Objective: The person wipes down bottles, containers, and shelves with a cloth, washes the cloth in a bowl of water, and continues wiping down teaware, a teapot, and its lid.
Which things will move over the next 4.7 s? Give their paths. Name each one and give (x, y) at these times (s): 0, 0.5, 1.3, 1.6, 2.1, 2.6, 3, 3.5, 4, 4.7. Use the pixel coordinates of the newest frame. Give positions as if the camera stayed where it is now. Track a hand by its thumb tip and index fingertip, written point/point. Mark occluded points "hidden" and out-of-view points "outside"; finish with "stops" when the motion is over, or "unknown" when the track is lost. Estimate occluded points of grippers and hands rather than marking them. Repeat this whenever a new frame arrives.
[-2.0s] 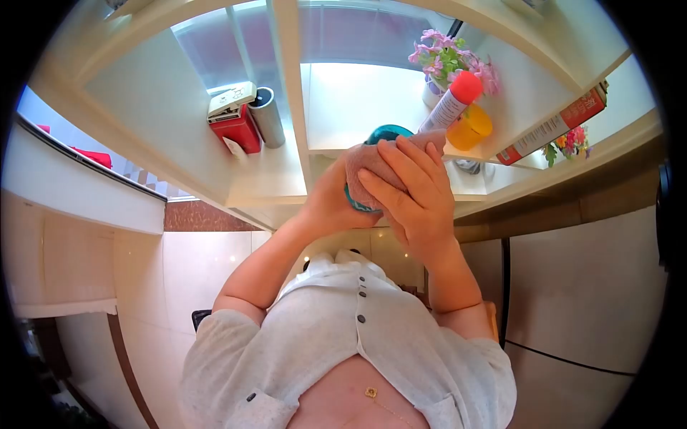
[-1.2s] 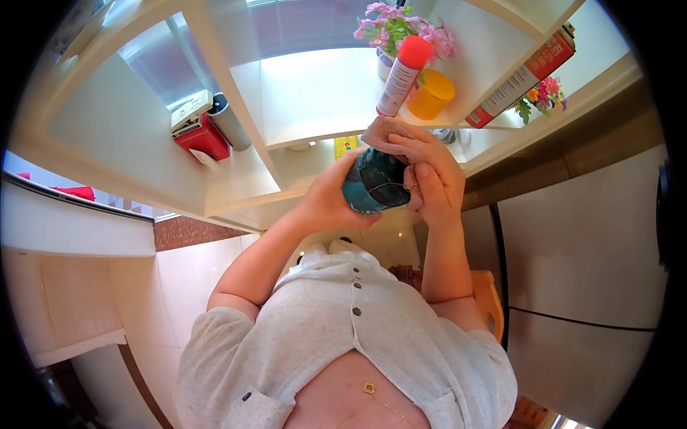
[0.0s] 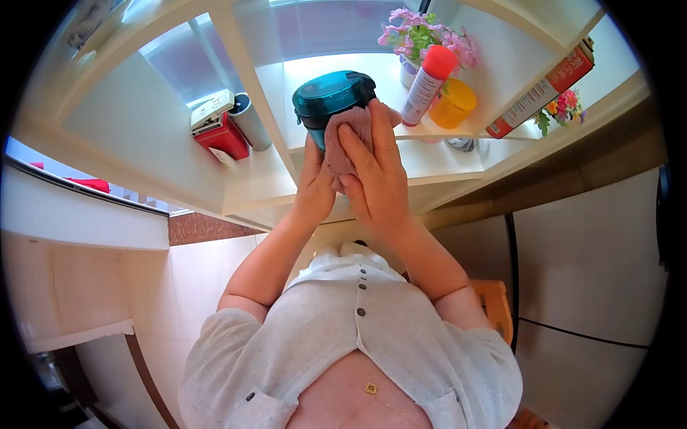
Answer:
teal water bottle: (334, 120) (334, 119) (344, 121) (345, 130) (343, 128) (338, 105) (329, 114) (339, 115) (339, 135) (349, 156)
pink cleaning cloth: (346, 142) (357, 126) (377, 179) (359, 208) (382, 166) (339, 139) (337, 173) (365, 183) (421, 152) (379, 155)
left hand: (333, 146)/(337, 118) (323, 143)/(324, 112) (317, 132)/(320, 106) (312, 135)/(336, 118) (327, 136)/(344, 110) (308, 132)/(334, 112) (296, 122)/(320, 101) (363, 150)/(324, 103) (356, 168)/(317, 123) (369, 196)/(346, 146)
right hand: (339, 176)/(337, 136) (347, 157)/(351, 108) (341, 188)/(385, 139) (401, 176)/(344, 158) (372, 164)/(370, 130) (330, 171)/(328, 134) (339, 187)/(326, 175) (375, 169)/(375, 139) (410, 170)/(423, 127) (360, 176)/(366, 165)

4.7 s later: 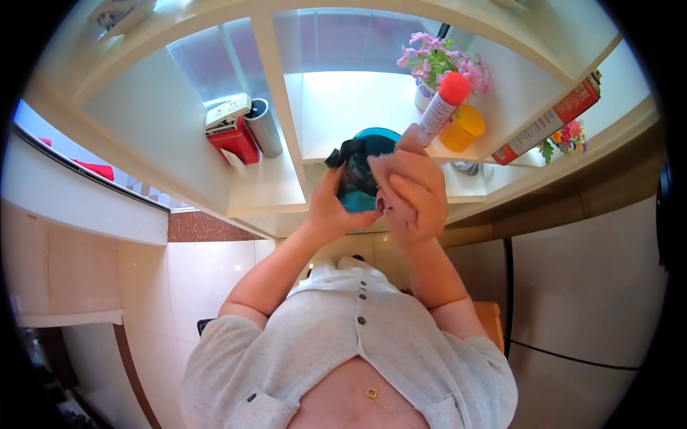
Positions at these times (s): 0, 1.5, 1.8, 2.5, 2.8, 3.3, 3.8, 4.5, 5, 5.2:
teal water bottle: (363, 172) (340, 182) (334, 186) (336, 178) (354, 172) (328, 180) (329, 182) (345, 124) (360, 85) (360, 87)
pink cleaning cloth: (395, 174) (379, 121) (364, 132) (373, 98) (380, 91) (375, 83) (363, 83) (366, 102) (383, 140) (382, 144)
left hand: (379, 212)/(361, 162) (349, 210)/(329, 168) (347, 215)/(325, 168) (345, 208)/(325, 160) (362, 198)/(343, 149) (358, 198)/(345, 153) (369, 207)/(339, 143) (396, 172)/(360, 119) (392, 120)/(337, 74) (394, 120)/(342, 75)
right hand: (375, 192)/(384, 182) (365, 135)/(383, 104) (345, 153)/(362, 123) (339, 109)/(361, 88) (346, 97)/(373, 80) (344, 84)/(372, 70) (335, 88)/(354, 70) (308, 128)/(306, 98) (321, 157)/(321, 124) (334, 166)/(327, 144)

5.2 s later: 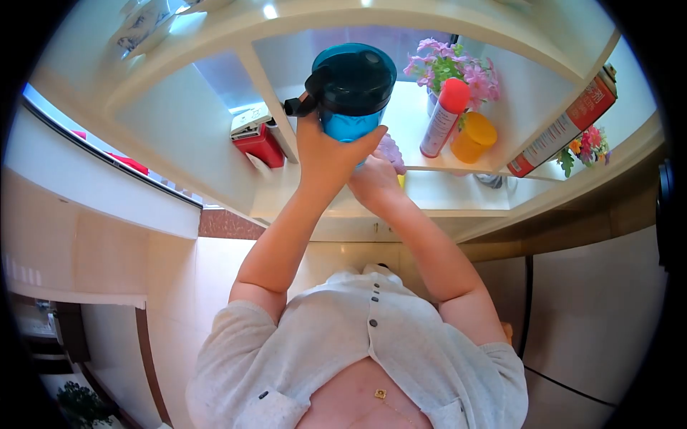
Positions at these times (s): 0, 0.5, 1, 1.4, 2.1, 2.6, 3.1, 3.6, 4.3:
teal water bottle: (350, 99) (327, 157) (315, 188) (306, 195) (300, 195) (304, 200) (324, 211) (354, 195) (353, 187)
pink cleaning cloth: (388, 153) (383, 156) (361, 132) (348, 109) (306, 95) (304, 104) (319, 119) stops
left hand: (383, 130)/(333, 88) (365, 195)/(333, 149) (349, 222)/(310, 178) (340, 227)/(299, 184) (334, 225)/(295, 182) (336, 232)/(304, 189) (354, 238)/(336, 195) (367, 211)/(351, 191) (366, 201)/(345, 181)
right hand: (339, 174)/(333, 152) (381, 165)/(377, 148) (330, 144)/(327, 120) (324, 104)/(325, 85) (305, 86)/(309, 65) (308, 118)/(302, 93) (312, 96)/(304, 97) (309, 105)/(308, 93) (310, 106)/(311, 89)

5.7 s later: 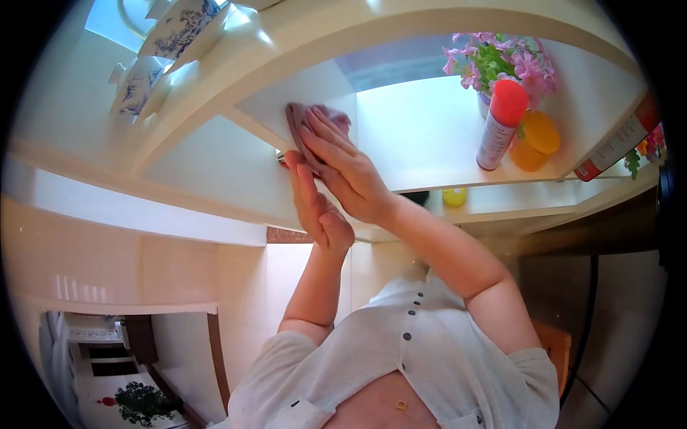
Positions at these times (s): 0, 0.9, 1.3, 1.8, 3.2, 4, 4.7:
pink cleaning cloth: (311, 131) (318, 90) (351, 112) (296, 68) (342, 103) (313, 135) (344, 165)
left hand: (322, 217)/(298, 162) (312, 219)/(273, 166) (316, 214)/(275, 165) (312, 208)/(274, 160) (316, 218)/(283, 158) (313, 221)/(287, 157) (310, 220)/(275, 160)
right hand: (322, 164)/(301, 128) (302, 109)/(288, 75) (340, 98)/(341, 84) (287, 36)/(280, 29) (338, 81)/(337, 64) (317, 128)/(313, 94) (342, 172)/(343, 138)

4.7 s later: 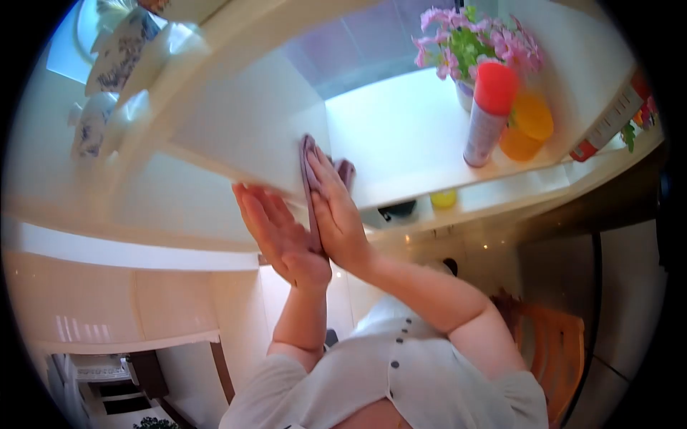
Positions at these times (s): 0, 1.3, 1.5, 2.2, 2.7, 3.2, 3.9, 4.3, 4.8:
pink cleaning cloth: (317, 184) (295, 136) (320, 169) (336, 179) (360, 196) (418, 180) (447, 204) (478, 218) (489, 184)
spray can with red cap: (489, 115) (489, 115) (489, 115) (489, 115) (489, 115) (489, 115) (489, 115) (479, 107) (412, 110)
right hand: (316, 193)/(312, 155) (280, 132)/(286, 95) (311, 172)/(316, 139) (341, 184)/(335, 154) (374, 213)/(363, 197) (427, 199)/(419, 182) (448, 216)/(450, 202) (475, 232)/(481, 219) (487, 200)/(494, 175)

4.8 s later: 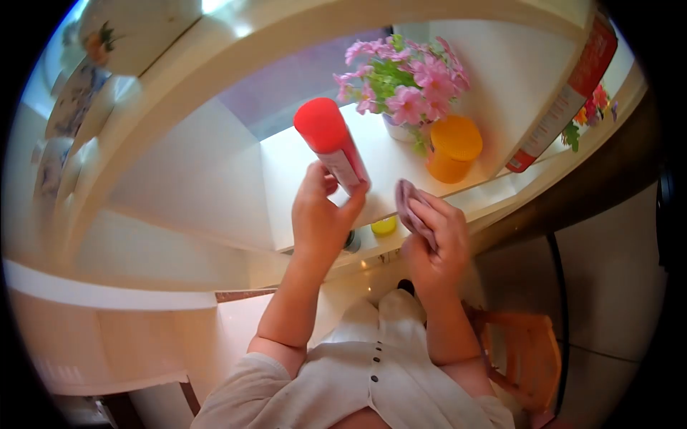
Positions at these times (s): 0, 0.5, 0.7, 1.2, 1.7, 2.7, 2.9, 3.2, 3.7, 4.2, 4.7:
teal water bottle: (352, 241) (352, 241) (352, 241) (352, 241) (350, 242) (346, 243) (345, 249) (366, 276) (372, 187) (262, 138) (261, 132)
pink cleaning cloth: (412, 211) (329, 182) (323, 178) (323, 177) (313, 166) (373, 258) (373, 260) (363, 253) (342, 236) (311, 211) (311, 208)
spray can with red cap: (334, 147) (278, 123) (271, 124) (265, 112) (259, 106) (264, 106) (264, 106) (264, 106) (264, 106) hidden hidden
left hand: (363, 185)/(340, 169) (292, 147)/(279, 141) (284, 144)/(274, 142) (303, 180)/(261, 157) (317, 257)/(307, 245) (362, 242)/(337, 240) (362, 252)/(336, 244) (370, 285)/(343, 260) (332, 323)/(303, 295) (324, 313)/(306, 296) (318, 308)/(305, 294)
right hand: (412, 227)/(414, 203) (282, 150)/(300, 123) (270, 148)/(286, 126) (266, 147)/(281, 132) (265, 143)/(276, 129) (362, 260)/(368, 230) (363, 263)/(368, 230) (361, 289)/(360, 260) (335, 267)/(335, 218) (265, 187)/(288, 159) (266, 185)/(288, 153)

